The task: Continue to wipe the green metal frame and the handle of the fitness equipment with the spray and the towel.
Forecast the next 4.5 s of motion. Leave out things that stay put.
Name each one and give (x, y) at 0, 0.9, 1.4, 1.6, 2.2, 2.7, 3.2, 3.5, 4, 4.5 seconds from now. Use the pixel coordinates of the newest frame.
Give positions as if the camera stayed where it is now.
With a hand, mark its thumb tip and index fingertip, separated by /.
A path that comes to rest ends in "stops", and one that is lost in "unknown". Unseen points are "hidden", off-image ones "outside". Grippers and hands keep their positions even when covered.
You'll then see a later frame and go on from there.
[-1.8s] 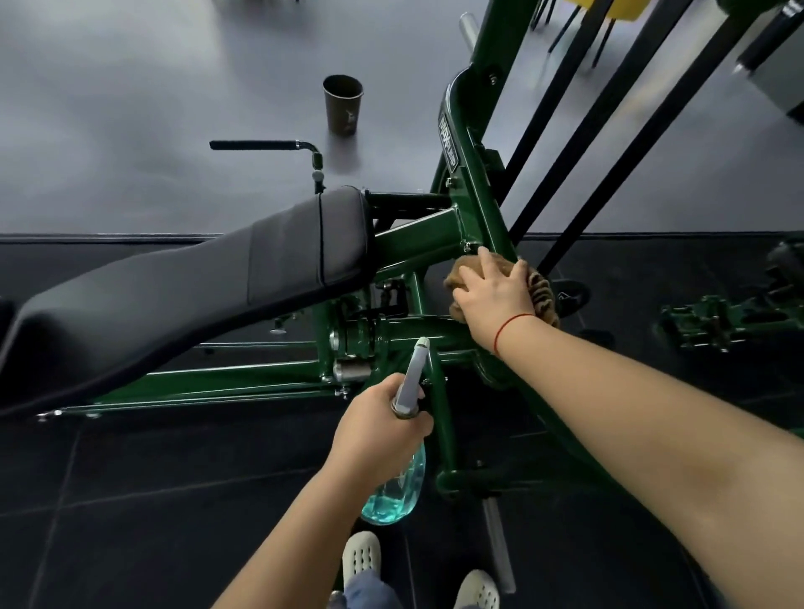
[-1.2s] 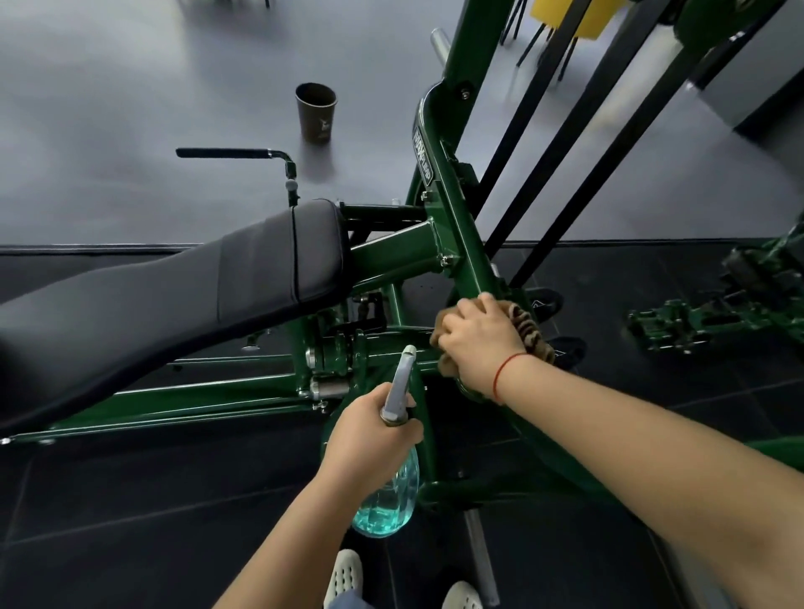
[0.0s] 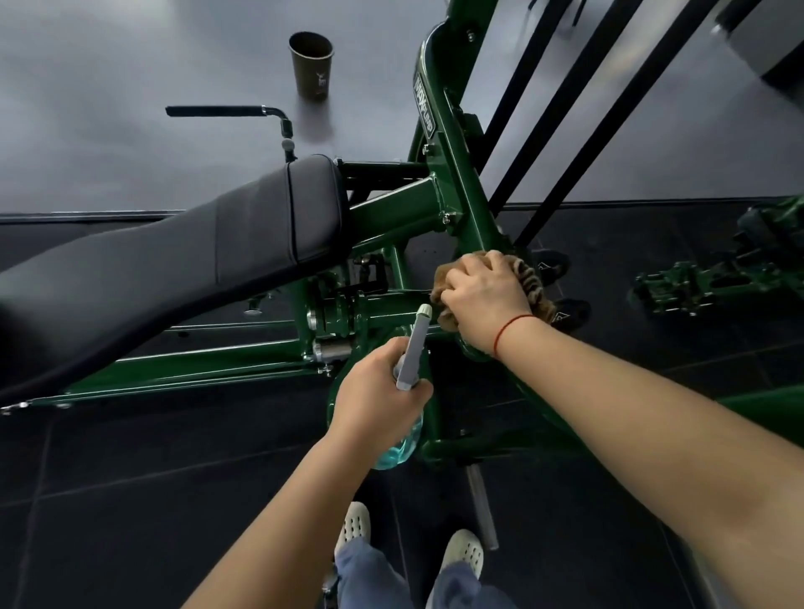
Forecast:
teal spray bottle with grey trigger head: (401, 402) (419, 409) (446, 407) (451, 416) (504, 513) (536, 546) (618, 523) (632, 485) (628, 419) (562, 370)
brown towel: (495, 291) (521, 346) (532, 375) (529, 361) (601, 437) (697, 476) outside outside outside outside
left hand: (423, 380)/(428, 352) (438, 390)/(447, 359) (470, 388)/(475, 371) (473, 398)/(471, 388) (522, 479)/(532, 454) (559, 507)/(570, 484) (639, 474)/(692, 485) (676, 445)/(716, 413) (681, 385)/(673, 374) (601, 332)/(624, 315)
right hand: (456, 317)/(449, 298) (477, 374)/(469, 359) (492, 403)/(483, 393) (488, 386)/(481, 379) (556, 468)/(540, 450) (626, 519)/(615, 492) outside/(794, 382) outside outside outside

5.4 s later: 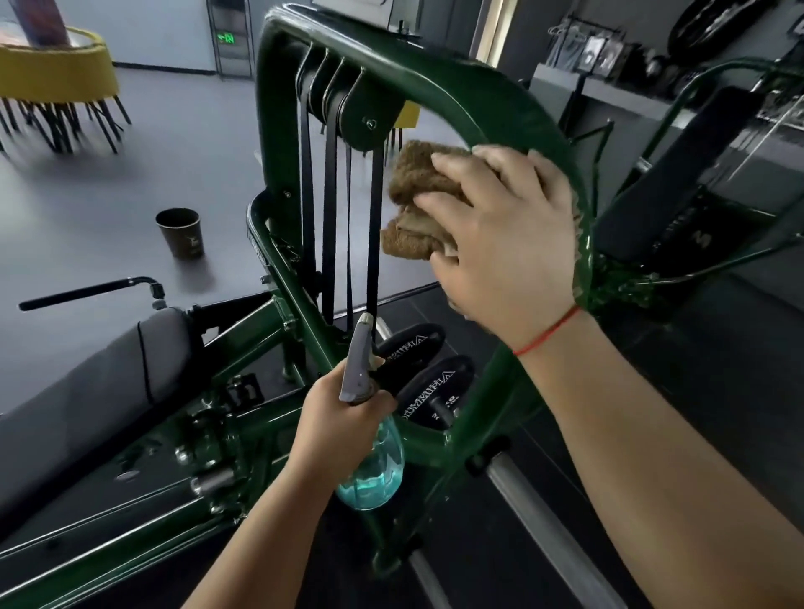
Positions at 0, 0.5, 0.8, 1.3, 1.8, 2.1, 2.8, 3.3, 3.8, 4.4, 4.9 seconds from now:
teal spray bottle with grey trigger head: (364, 429) (430, 550) outside outside outside outside outside outside outside outside outside
brown towel: (452, 213) (481, 330) (484, 406) (453, 455) (428, 516) (433, 493) (413, 536) (402, 528) (370, 593) outside outside
left hand: (384, 399)/(389, 373) (448, 502)/(435, 477) (464, 599)/(449, 569) outside/(423, 601) outside outside outside outside outside outside outside
right hand: (448, 239)/(432, 206) (484, 361)/(462, 328) (475, 420)/(450, 410) (441, 468)/(418, 460) (413, 523)/(400, 518) (422, 502)/(408, 484) (395, 564)/(393, 559) (394, 558)/(386, 545) (355, 589)/(338, 583) outside outside

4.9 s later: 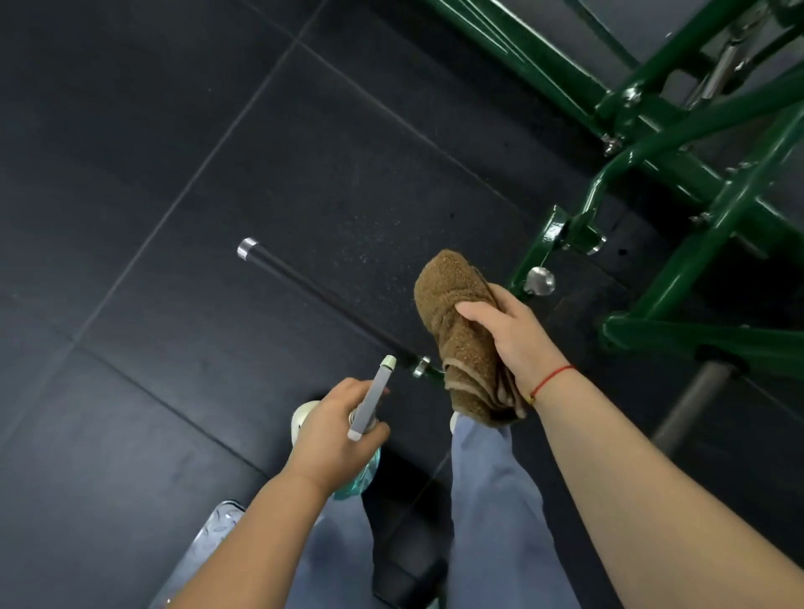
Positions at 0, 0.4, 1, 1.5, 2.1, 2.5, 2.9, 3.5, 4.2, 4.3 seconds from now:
teal spray bottle with grey trigger head: (361, 439) (297, 423) (277, 394) (229, 382) (223, 363) (228, 389) (232, 332) (219, 298) (208, 317) (202, 322)
brown towel: (467, 337) (398, 377) (372, 353) (319, 291) (299, 282) (329, 318) (271, 280) (316, 287) (278, 274) (284, 269)
left hand: (383, 423)/(390, 398) (318, 414)/(304, 411) (290, 381)/(279, 378) (242, 358)/(242, 345) (232, 340)/(229, 319) (239, 364)/(234, 344) (242, 316)/(228, 312) (231, 278)/(238, 267) (225, 304)/(220, 299) (224, 309)/(213, 307)
right hand: (458, 303)/(456, 289) (404, 348)/(437, 327) (370, 337)/(393, 300) (299, 302)/(297, 254) (281, 292)/(263, 253) (302, 327)/(292, 301) (263, 294)/(239, 270) (282, 263)/(278, 257) (256, 286)/(247, 245) (267, 293)/(249, 253)

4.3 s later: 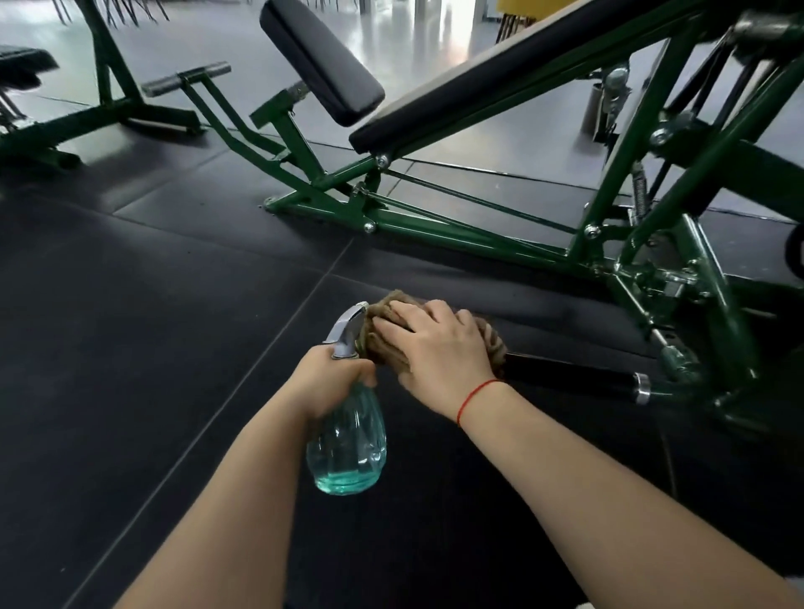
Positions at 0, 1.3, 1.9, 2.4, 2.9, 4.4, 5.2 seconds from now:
teal spray bottle with grey trigger head: (347, 409) (369, 404) (410, 411) (400, 418) (389, 415) (372, 395) (413, 431)
brown towel: (425, 337) (441, 377) (626, 404) (479, 357) (506, 374) (452, 377) (477, 454)
left hand: (376, 381)/(365, 379) (391, 369)/(382, 367) (432, 379)/(427, 374) (426, 385)/(416, 385) (416, 382)/(413, 385) (400, 356)/(394, 353) (452, 398)/(439, 395)
right hand: (405, 378)/(383, 330) (402, 355)/(394, 326) (610, 352)/(609, 341) (440, 311)/(449, 321) (469, 334)/(465, 335) (471, 369)/(453, 357) (492, 416)/(502, 426)

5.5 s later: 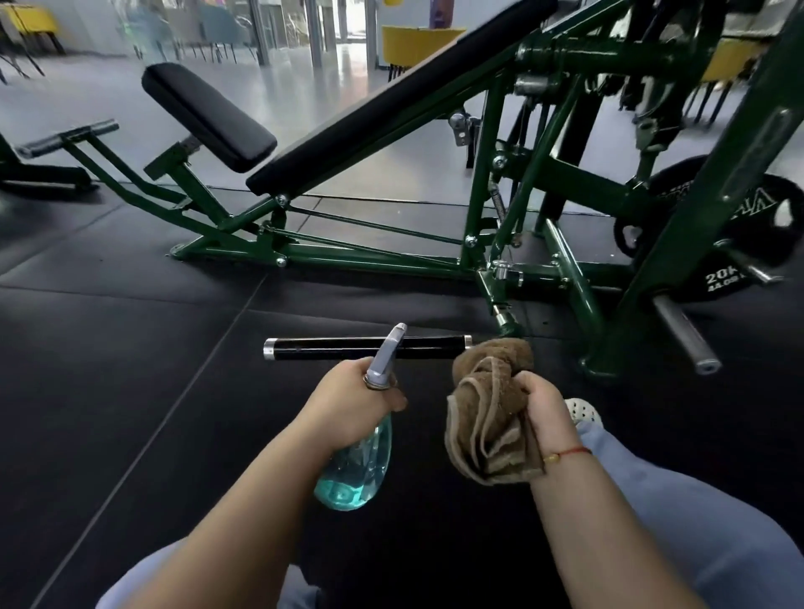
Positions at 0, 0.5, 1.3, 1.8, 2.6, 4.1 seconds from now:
teal spray bottle with grey trigger head: (364, 429) (434, 423) (410, 379) (413, 379) (422, 373) (426, 365)
brown towel: (491, 412) (560, 416) (497, 342) (481, 363) (494, 359) (517, 362)
left hand: (403, 401)/(392, 396) (488, 396)/(458, 391) (439, 354)/(428, 352) (441, 350)/(429, 349) (445, 342)/(435, 341) (450, 337)/(450, 338)
right hand: (501, 386)/(498, 391) (567, 387)/(553, 377) (492, 308)/(483, 311) (480, 335)/(475, 329) (466, 313)/(475, 327) (521, 319)/(508, 318)

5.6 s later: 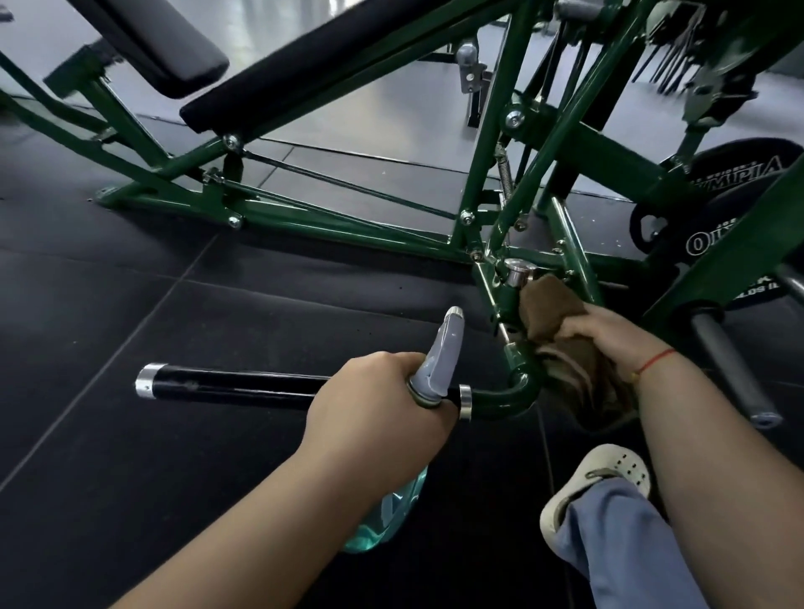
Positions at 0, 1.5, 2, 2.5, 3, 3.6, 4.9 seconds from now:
teal spray bottle with grey trigger head: (404, 446) (406, 455) (391, 452) (359, 436) (347, 435) (339, 433) (338, 440)
brown towel: (573, 353) (504, 336) (579, 343) (506, 304) (484, 270) (472, 282) (476, 302)
left hand: (446, 392)/(441, 400) (449, 398)/(446, 397) (438, 394)/(433, 388) (406, 373)/(387, 391) (379, 375)/(362, 389) (378, 383)/(383, 377) (380, 385)/(380, 385)
right hand: (555, 334)/(542, 320) (518, 309)/(505, 316) (582, 308)/(573, 304) (443, 315)/(429, 300) (454, 295)/(448, 282) (453, 299)/(465, 274) (455, 318)/(453, 296)

